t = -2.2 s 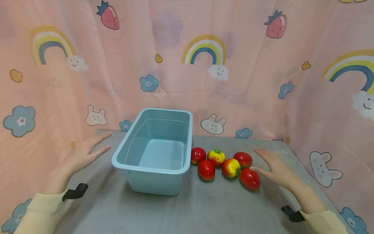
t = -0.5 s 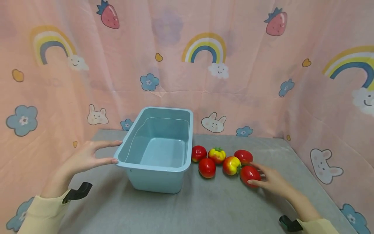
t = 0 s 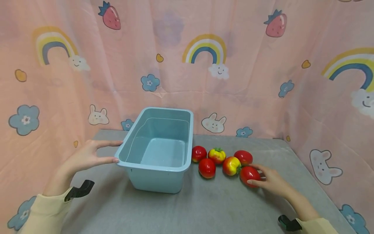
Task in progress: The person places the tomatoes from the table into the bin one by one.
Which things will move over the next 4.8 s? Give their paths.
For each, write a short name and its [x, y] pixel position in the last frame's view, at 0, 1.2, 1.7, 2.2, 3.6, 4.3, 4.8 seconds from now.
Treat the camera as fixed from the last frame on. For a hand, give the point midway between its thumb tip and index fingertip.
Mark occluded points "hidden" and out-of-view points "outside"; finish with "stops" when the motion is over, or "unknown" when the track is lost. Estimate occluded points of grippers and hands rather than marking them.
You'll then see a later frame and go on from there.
red tomato with yellow top: [250, 176] [252, 174] [253, 169] [251, 162] [234, 148] [222, 138] [217, 135]
right hand: [252, 172] [254, 169] [257, 165] [255, 159] [238, 144] [227, 135] [221, 132]

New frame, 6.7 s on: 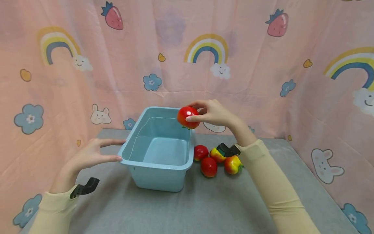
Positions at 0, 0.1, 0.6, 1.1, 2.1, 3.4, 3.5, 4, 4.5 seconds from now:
red tomato with yellow top: [188, 118] [186, 118] [174, 117] [167, 119] [164, 123] hidden hidden hidden hidden
right hand: [193, 114] [191, 114] [180, 113] [172, 114] [170, 118] [196, 126] [198, 127] [209, 130] [217, 133]

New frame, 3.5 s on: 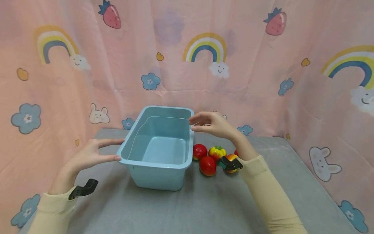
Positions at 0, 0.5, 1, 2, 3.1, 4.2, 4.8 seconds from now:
right hand: [197, 126] [207, 129] [216, 132] [233, 138] [250, 145] [253, 153] [249, 152]

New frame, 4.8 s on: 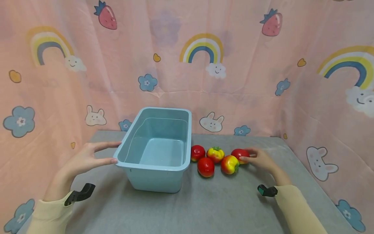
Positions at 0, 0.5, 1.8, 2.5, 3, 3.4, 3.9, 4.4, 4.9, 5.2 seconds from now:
red tomato with yellow top: [240, 156] [241, 157] [245, 156] [248, 154] [250, 153] [250, 152] [248, 150] [241, 148] [234, 146] [229, 144]
right hand: [247, 153] [247, 153] [252, 152] [255, 151] [257, 150] [258, 149] [256, 147] [248, 146] [241, 144] [236, 142]

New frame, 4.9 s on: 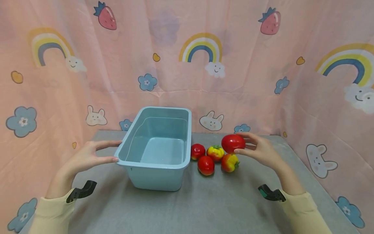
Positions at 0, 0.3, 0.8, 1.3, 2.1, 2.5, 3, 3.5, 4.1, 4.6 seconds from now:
red tomato with yellow top: [233, 144] [228, 142] [223, 138] [219, 132] [206, 124] [199, 120] [190, 115] [180, 115] [170, 117] [165, 120]
right hand: [240, 142] [236, 140] [231, 136] [227, 130] [215, 122] [207, 118] [198, 113] [188, 111] [178, 114] [173, 116]

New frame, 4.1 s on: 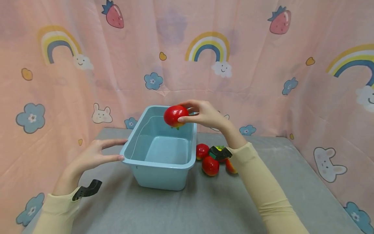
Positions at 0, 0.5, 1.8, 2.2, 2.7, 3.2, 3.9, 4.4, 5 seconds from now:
red tomato with yellow top: [176, 116] [171, 119] [160, 161] stops
right hand: [185, 113] [179, 115] [185, 121] [193, 124] [203, 125] [211, 127] [221, 133] [228, 136] [236, 141]

